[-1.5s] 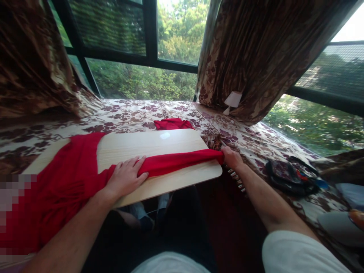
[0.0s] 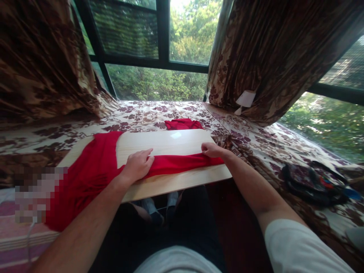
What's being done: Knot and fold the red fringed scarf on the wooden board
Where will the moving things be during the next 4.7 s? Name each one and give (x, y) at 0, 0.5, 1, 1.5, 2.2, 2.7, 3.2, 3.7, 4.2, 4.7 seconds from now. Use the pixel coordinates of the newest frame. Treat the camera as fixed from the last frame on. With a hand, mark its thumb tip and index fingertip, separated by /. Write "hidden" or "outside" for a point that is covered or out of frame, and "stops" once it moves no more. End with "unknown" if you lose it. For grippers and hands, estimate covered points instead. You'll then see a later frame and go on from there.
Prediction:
red fringed scarf: (179, 163) (180, 160) (180, 161) (173, 164) (171, 164) (167, 165) (167, 164) (165, 163) stops
left hand: (152, 156)/(153, 151) (155, 162)/(150, 160) (157, 166)/(153, 158) (158, 167)/(153, 157) (153, 165)/(153, 157) (155, 166)/(155, 157) (159, 164)/(156, 153) (163, 171)/(159, 154) (162, 178)/(165, 155) (163, 171)/(164, 154)
right hand: (204, 153)/(202, 153) (201, 147)/(203, 150) (197, 155)/(204, 153) (176, 161)/(179, 149) (180, 157)/(181, 151) (173, 159)/(172, 158) (171, 156)/(170, 155) (170, 166)/(169, 164) (170, 161)/(168, 163) (170, 162)/(169, 164)

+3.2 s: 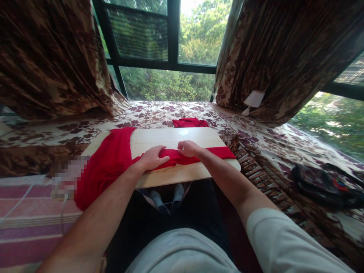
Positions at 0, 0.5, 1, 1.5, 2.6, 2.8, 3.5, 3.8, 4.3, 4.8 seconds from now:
red fringed scarf: (176, 158) (174, 157) (174, 158) (174, 156) (172, 158) (177, 157) (191, 156) stops
left hand: (169, 157)/(166, 147) (173, 164)/(169, 148) (172, 170)/(175, 148) (173, 163)/(174, 148) (173, 168)/(175, 152) (173, 168)/(175, 151) (170, 157)/(171, 149) (172, 160)/(174, 151) stops
right hand: (180, 150)/(179, 150) (180, 159)/(178, 158) (179, 155)/(178, 156) (179, 155)/(179, 157) (176, 156)/(176, 146) (180, 157)/(181, 147) (215, 149)/(214, 147) (210, 151)/(211, 149) (211, 154)/(215, 153) (211, 155)/(211, 154)

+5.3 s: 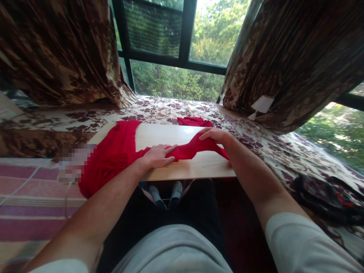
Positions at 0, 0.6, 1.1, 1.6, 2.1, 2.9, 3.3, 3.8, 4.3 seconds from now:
red fringed scarf: (189, 149) (177, 150) (177, 149) (184, 150) (189, 151) (189, 154) (182, 150) (183, 150) (187, 154)
left hand: (176, 158)/(177, 145) (165, 134)/(166, 128) (166, 140)/(162, 142) (163, 140)/(161, 141) (165, 142)/(162, 144) (168, 140)/(164, 142) (170, 129)/(167, 130) (150, 158)/(156, 144) (148, 162)/(156, 148)
right hand: (199, 140)/(196, 140) (160, 142)/(162, 142) (183, 149)/(184, 148) (219, 150)/(220, 149) (223, 152)/(224, 150) (211, 152)/(210, 152) (177, 139)/(178, 137) (219, 136)/(220, 134) (226, 141)/(226, 141)

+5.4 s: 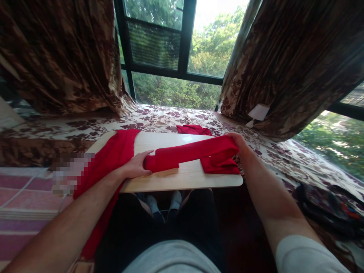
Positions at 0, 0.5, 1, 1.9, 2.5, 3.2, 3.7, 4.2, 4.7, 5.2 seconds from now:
red fringed scarf: (185, 153) (185, 166) (178, 157) (186, 160) (173, 158) (174, 159) (173, 159) (172, 160) (175, 159) (175, 148)
left hand: (152, 172)/(154, 151) (151, 172)/(154, 154) (152, 172)/(154, 154) (151, 162)/(150, 156) (136, 163)/(132, 165) (161, 157)/(163, 156) (165, 160)/(162, 160) (164, 161)/(162, 160) (157, 155)/(154, 156) (163, 152)/(161, 154)
right hand: (224, 136)/(225, 137) (201, 154)/(200, 150) (191, 145)/(193, 146) (220, 153)/(220, 150) (177, 156)/(176, 150) (177, 155)/(177, 150) (177, 155)/(177, 149) (177, 156)/(177, 150) (183, 158)/(183, 152) (184, 140)/(185, 141)

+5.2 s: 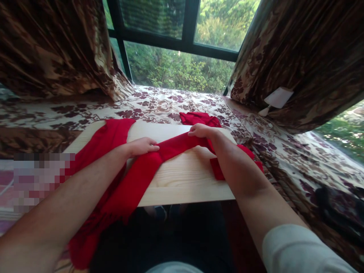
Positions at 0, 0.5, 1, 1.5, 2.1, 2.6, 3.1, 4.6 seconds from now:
red fringed scarf: (178, 145) (179, 146) (174, 134) (171, 132) (169, 126) (167, 126) (173, 130) (179, 129)
left hand: (163, 152)/(161, 153) (180, 174)/(182, 173) (172, 149)/(175, 143) (159, 139)/(157, 129) (162, 142)/(162, 134) (167, 147)/(167, 136) (167, 145)/(165, 135) (164, 144)/(164, 134)
right hand: (190, 135)/(191, 135) (178, 130)/(179, 130) (178, 125)/(180, 128) (177, 126)/(180, 128) (177, 117)/(178, 115) (172, 117)/(174, 116) (186, 134)/(185, 134) (198, 133)/(200, 128)

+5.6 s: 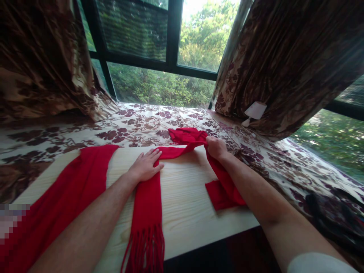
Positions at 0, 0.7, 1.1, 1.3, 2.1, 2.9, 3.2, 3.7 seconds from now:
red fringed scarf: (177, 152) (180, 153) (174, 154) (175, 151) (167, 154) (172, 154) (177, 153) (178, 152)
left hand: (163, 164)/(162, 152) (160, 166)/(159, 153) (152, 168)/(152, 154) (152, 167)/(152, 154) unknown
right hand: (208, 144)/(207, 143) (209, 153)/(206, 151) (201, 147)/(200, 147) (201, 145)/(200, 145) (176, 162)/(176, 150) (175, 162)/(176, 150) (196, 156)/(189, 146) (202, 148)/(203, 147)

